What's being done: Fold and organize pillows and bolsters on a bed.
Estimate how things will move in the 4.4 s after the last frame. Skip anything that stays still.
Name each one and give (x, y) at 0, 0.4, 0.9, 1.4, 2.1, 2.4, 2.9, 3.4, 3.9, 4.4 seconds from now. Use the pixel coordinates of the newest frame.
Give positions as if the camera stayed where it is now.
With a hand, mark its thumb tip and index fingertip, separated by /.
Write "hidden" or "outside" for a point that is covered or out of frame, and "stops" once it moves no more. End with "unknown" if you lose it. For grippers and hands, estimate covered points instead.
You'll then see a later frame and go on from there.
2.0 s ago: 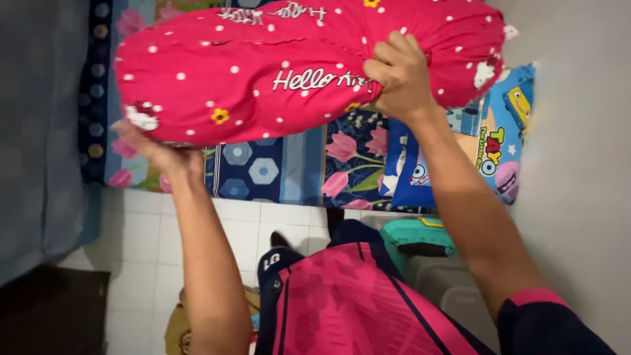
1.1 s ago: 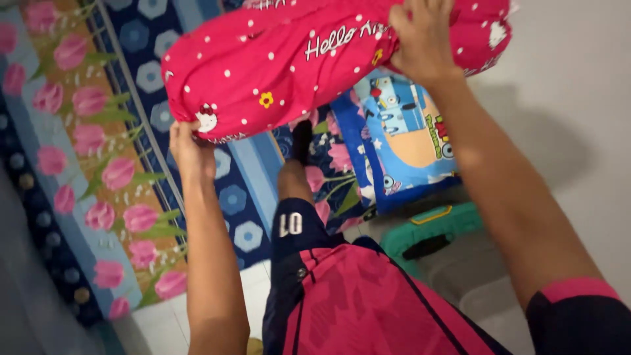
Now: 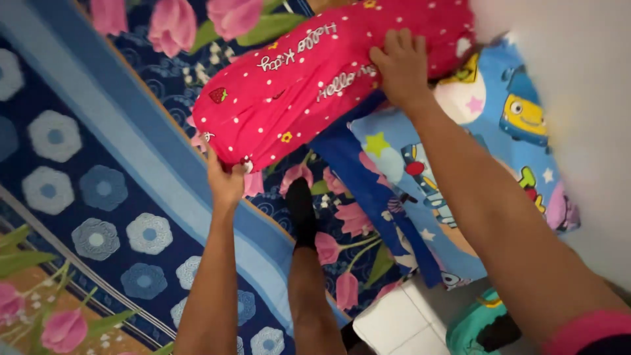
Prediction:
red polka-dot Hello Kitty bolster: (330, 79) (331, 94) (304, 106) stops
left hand: (238, 165)/(203, 133) (248, 172)/(233, 137) (296, 165)/(279, 136) outside outside outside outside outside outside outside
right hand: (379, 65)/(376, 56) (378, 100)/(378, 74) (380, 126)/(381, 102) outside outside outside outside outside outside outside

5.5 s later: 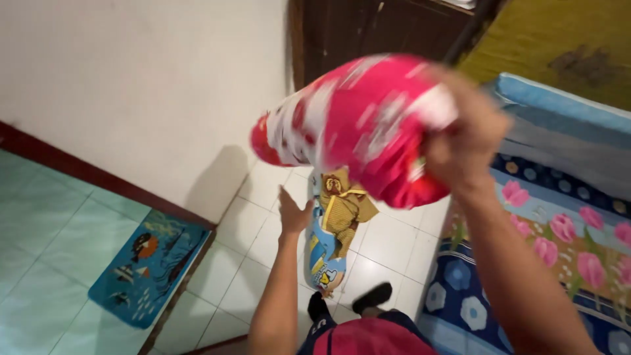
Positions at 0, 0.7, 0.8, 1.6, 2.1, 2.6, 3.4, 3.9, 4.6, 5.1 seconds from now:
pink and white Hello Kitty bolster: (350, 123) (416, 120) (412, 115) (501, 141) (525, 154) (565, 154) (523, 143) (518, 147) (622, 204) outside
left hand: (317, 195)/(283, 182) (412, 150)/(408, 134) (419, 150)/(415, 129) (494, 137)/(475, 103) (532, 211)/(510, 158) (401, 161)/(408, 168) (531, 156)/(501, 146) (490, 152)/(508, 148) (556, 210)/(564, 198) (615, 190)/outside
right hand: (428, 103)/(424, 77) (484, 138)/(510, 92) (486, 153)/(519, 114) (559, 166)/(558, 161) (582, 169)/(575, 158) (625, 191)/(604, 167) (564, 190)/(568, 167) (582, 236)/(554, 235) outside (602, 323)/(557, 306)

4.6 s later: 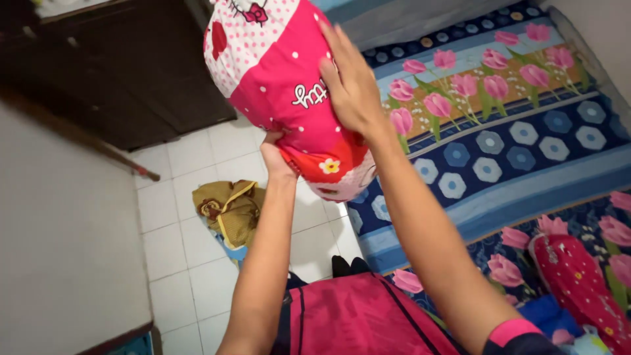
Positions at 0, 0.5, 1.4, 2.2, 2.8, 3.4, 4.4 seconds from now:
pink and white Hello Kitty bolster: (301, 99) (323, 56) (606, 203) (630, 320) outside (619, 299) (628, 295)
left hand: (283, 131)/(287, 115) (309, 83)/(329, 71) (493, 127)/(527, 119) (568, 233)/(556, 234) (595, 239)/(595, 239) (570, 243)/(550, 247) (568, 255)/(574, 255)
right hand: (324, 61)/(327, 25) (407, 170)/(386, 177) outside outside outside outside/(610, 351) (595, 342)/(613, 343)

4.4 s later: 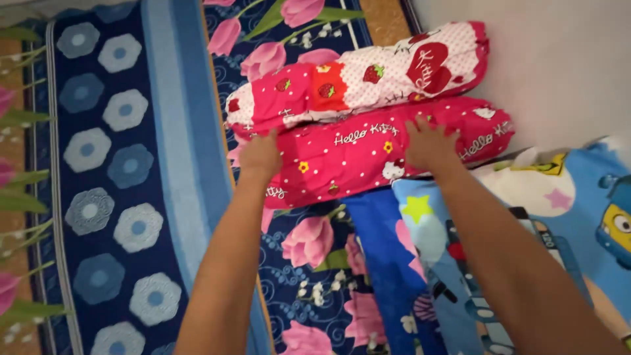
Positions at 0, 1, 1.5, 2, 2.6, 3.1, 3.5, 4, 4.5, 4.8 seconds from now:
left hand: (269, 151)/(273, 137) (222, 204)/(205, 163) outside unknown
right hand: (407, 149)/(408, 121) (356, 196)/(360, 163) outside/(44, 336) unknown

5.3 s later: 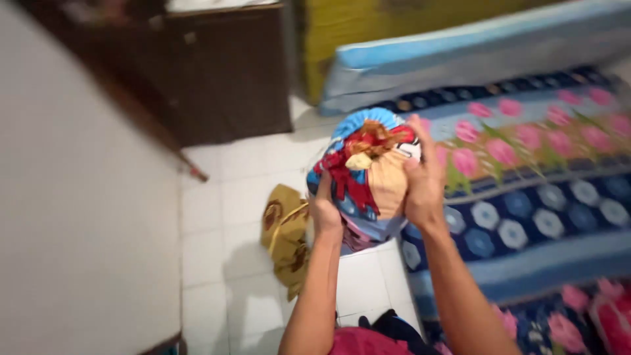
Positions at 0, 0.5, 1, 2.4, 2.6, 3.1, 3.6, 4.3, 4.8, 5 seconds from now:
blue Tayo cartoon bolster: (367, 177) (522, 125) outside outside outside outside outside outside stops
left hand: (326, 173)/(328, 165) (500, 104)/(531, 72) outside (593, 307)/(629, 258) outside outside outside outside outside outside
right hand: (400, 158)/(404, 127) (546, 219)/(545, 205) outside outside outside outside outside outside outside outside

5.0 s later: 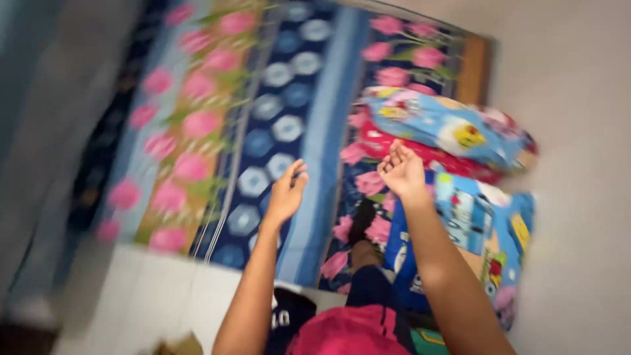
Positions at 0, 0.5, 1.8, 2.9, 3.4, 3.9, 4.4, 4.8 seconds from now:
yellow-brown patterned cloth: (179, 347) (179, 347) (179, 347) outside outside outside outside outside
left hand: (306, 174)/(301, 159) outside outside outside outside outside outside outside
right hand: (401, 146)/(397, 143) (96, 273)/(90, 280) outside outside outside outside outside outside

